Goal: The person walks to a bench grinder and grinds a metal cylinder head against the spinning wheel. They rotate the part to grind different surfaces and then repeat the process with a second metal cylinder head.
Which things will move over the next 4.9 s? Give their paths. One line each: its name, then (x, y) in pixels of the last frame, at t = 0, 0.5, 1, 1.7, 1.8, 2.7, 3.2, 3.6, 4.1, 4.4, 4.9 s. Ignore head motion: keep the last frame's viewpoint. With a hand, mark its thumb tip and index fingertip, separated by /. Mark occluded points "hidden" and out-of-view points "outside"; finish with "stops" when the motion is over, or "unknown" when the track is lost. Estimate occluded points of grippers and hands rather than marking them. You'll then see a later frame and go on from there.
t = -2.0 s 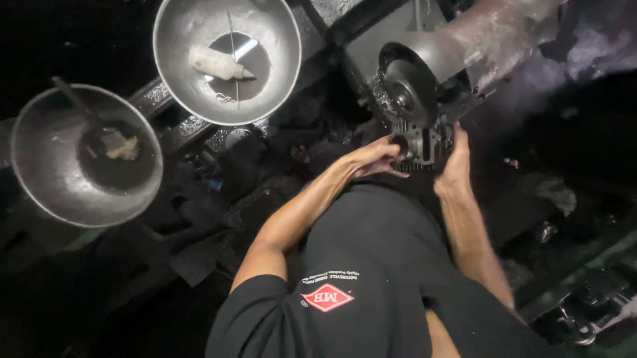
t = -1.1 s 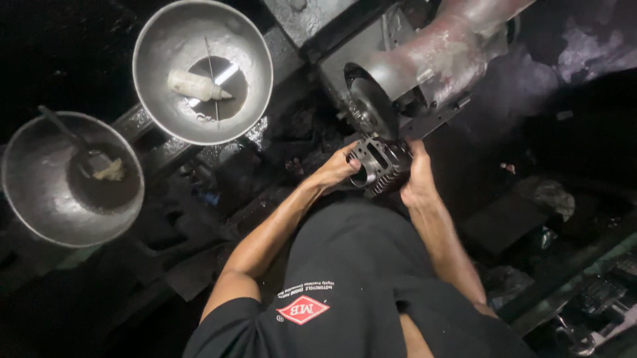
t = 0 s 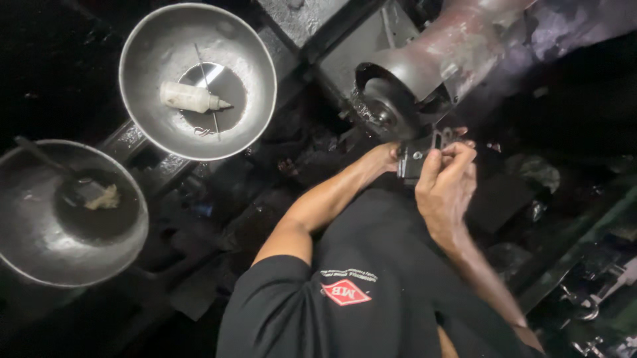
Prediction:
small dark finned cylinder head: (418, 159) (399, 167) (397, 186) (406, 163) (410, 167) (370, 189) (370, 164) (380, 155) (411, 163) (482, 188) (420, 186)
left hand: (402, 152)/(435, 151) (372, 162)/(405, 147) (384, 196)/(380, 162) (411, 160)/(377, 146) (414, 165)/(380, 152) (342, 196)/(364, 182) (380, 193)/(346, 139) (399, 182)/(358, 128) (427, 182)/(396, 138) (443, 220)/(454, 154) (390, 194)/(394, 159)
right hand: (432, 150)/(446, 149) (419, 161)/(424, 161) (436, 157)/(415, 161) (425, 137)/(409, 140) (430, 139)/(413, 142) (418, 189)/(422, 155) (390, 196)/(378, 151) (397, 186)/(382, 156) (419, 191)/(407, 162) (450, 217)/(516, 183) (453, 212)/(422, 157)

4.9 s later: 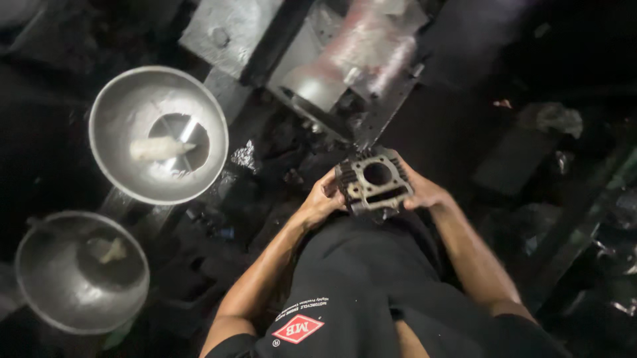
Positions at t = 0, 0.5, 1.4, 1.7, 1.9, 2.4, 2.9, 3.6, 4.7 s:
small dark finned cylinder head: (374, 185) (348, 169) (383, 183) (344, 171) (337, 166) (403, 165) (392, 191) (358, 167) (351, 165)
left hand: (345, 200)/(351, 162) (318, 165)/(325, 150) (359, 197)/(376, 154) (316, 175)/(323, 161) (306, 162)/(317, 150) (377, 164)/(376, 145) (362, 217)/(386, 178) (334, 158)/(343, 154) (331, 169)/(328, 150)
right hand: (403, 206)/(373, 155) (375, 170)/(349, 150) (405, 220)/(405, 154) (370, 178)/(345, 159) (367, 166)/(344, 155) (427, 181)/(406, 147) (428, 217)/(405, 148) (387, 151)/(366, 146) (386, 158)/(360, 147)

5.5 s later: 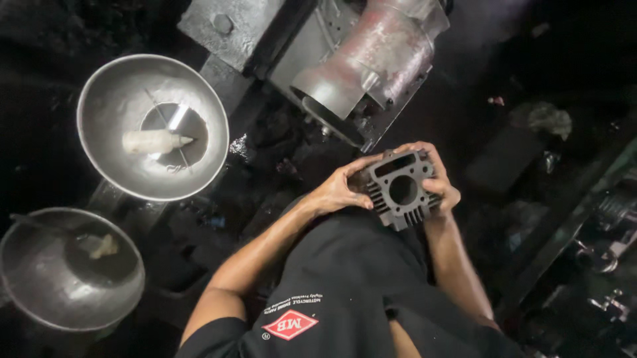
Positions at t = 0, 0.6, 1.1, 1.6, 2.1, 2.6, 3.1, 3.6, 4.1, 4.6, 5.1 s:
small dark finned cylinder head: (401, 189) (362, 171) (415, 189) (405, 225) (428, 255) (568, 300) hidden hidden hidden hidden hidden
larger finned cylinder head with steel sleeve: (614, 211) (614, 211) (614, 211) (614, 211) (614, 211) (614, 211) (614, 211) (623, 204) (608, 210) (459, 212) (382, 192)
left hand: (369, 205)/(379, 158) (338, 180)/(340, 149) (388, 190)/(394, 158) (378, 229)/(395, 194) (408, 257)/(429, 229) (502, 257)/(499, 247) (521, 239)/(513, 228) (564, 169)/(551, 157) (497, 175)/(490, 168) (430, 194)/(441, 192) (349, 199)/(355, 174)
right hand: (429, 180)/(412, 146) (387, 161)/(371, 141) (449, 200)/(452, 164) (415, 261)/(430, 209) (432, 281)/(442, 241) (551, 294)/(590, 301) (537, 271)/(567, 282) (629, 194)/(628, 207) (611, 201)/(620, 208) (510, 215)/(493, 223) (407, 172)/(409, 187)

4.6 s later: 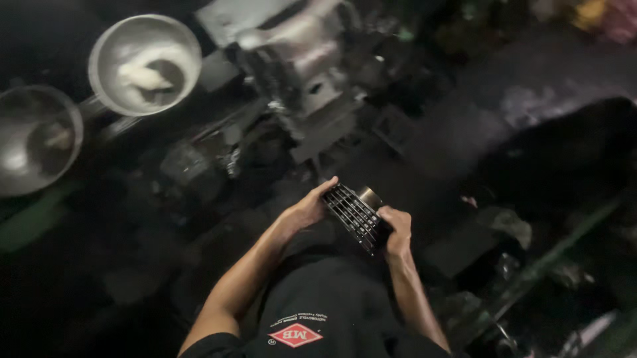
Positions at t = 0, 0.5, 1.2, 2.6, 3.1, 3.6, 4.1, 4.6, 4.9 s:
larger finned cylinder head with steel sleeve: (356, 216) (296, 172) (309, 141) (305, 148) (297, 137) (285, 170) (305, 166) (312, 150) (307, 156)
left hand: (329, 182)/(346, 194) (254, 150)/(277, 150) (267, 112)/(285, 110) (276, 126)/(298, 134) (263, 115)/(291, 123) (233, 124)/(273, 130) (261, 121)/(279, 121) (265, 114)/(290, 116) (259, 119)/(286, 123)
right hand: (387, 213)/(374, 221) (305, 140)/(304, 155) (316, 96)/(314, 112) (294, 97)/(296, 109) (294, 91)/(292, 108) (301, 107)/(291, 110) (321, 130)/(309, 132) (309, 106)/(297, 107) (306, 117)/(298, 119)

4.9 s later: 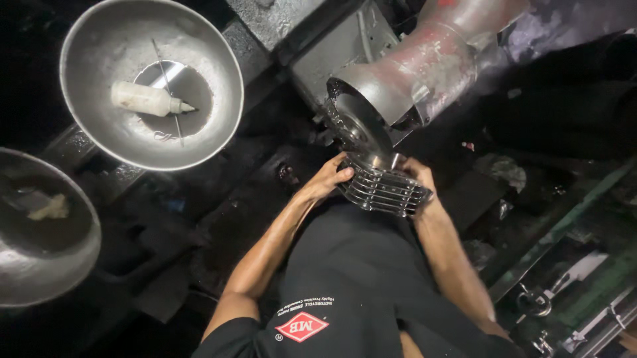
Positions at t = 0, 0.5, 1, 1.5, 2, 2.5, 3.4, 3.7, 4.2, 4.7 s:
larger finned cylinder head with steel sleeve: (384, 186) (384, 177) (378, 180) (368, 170) (411, 223) (390, 181) (382, 179) (373, 171) (367, 177) (370, 168)
left hand: (351, 173)/(359, 152) (347, 157)/(371, 145) (346, 147)/(374, 155) (331, 147)/(360, 153) (370, 214)/(363, 180) (365, 167)/(367, 160) (340, 159)/(357, 156) (330, 142)/(357, 150) (326, 149)/(351, 157) (330, 142)/(363, 148)
right hand: (403, 161)/(390, 161) (411, 152)/(398, 146) (413, 164)/(399, 157) (396, 156)/(382, 159) (423, 198)/(395, 191) (429, 161)/(402, 153) (422, 166)/(405, 159) (419, 154)/(404, 149) (408, 163)/(393, 167) (379, 171)/(395, 154)

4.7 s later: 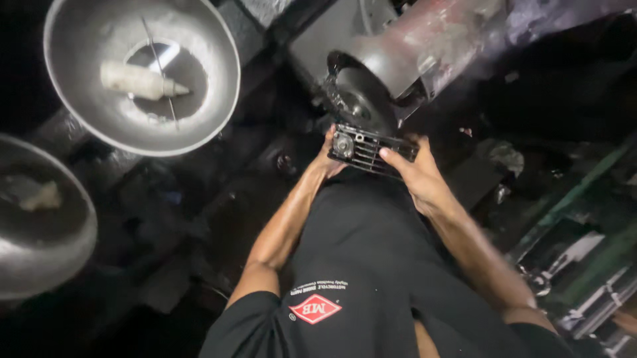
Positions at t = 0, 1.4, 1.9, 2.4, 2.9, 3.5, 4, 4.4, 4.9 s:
larger finned cylinder head with steel sleeve: (372, 151) (394, 164) (389, 156) (398, 162) (381, 156) (390, 156) (382, 175) (406, 199) (399, 165)
left hand: (329, 127)/(363, 133) (360, 148)/(366, 146) (355, 139)/(368, 136) (359, 140)/(374, 139) (343, 136)/(364, 141) (356, 129)/(383, 139) (343, 148)/(365, 153) (385, 195)/(365, 158) (386, 154)/(384, 142)
right hand: (383, 152)/(399, 135) (435, 147)/(405, 137) (422, 137)/(405, 130) (436, 146)/(411, 134) (409, 137)/(394, 144) (415, 141)/(406, 138) (422, 154)/(397, 158) (431, 169)/(409, 163) (434, 145)/(410, 141)

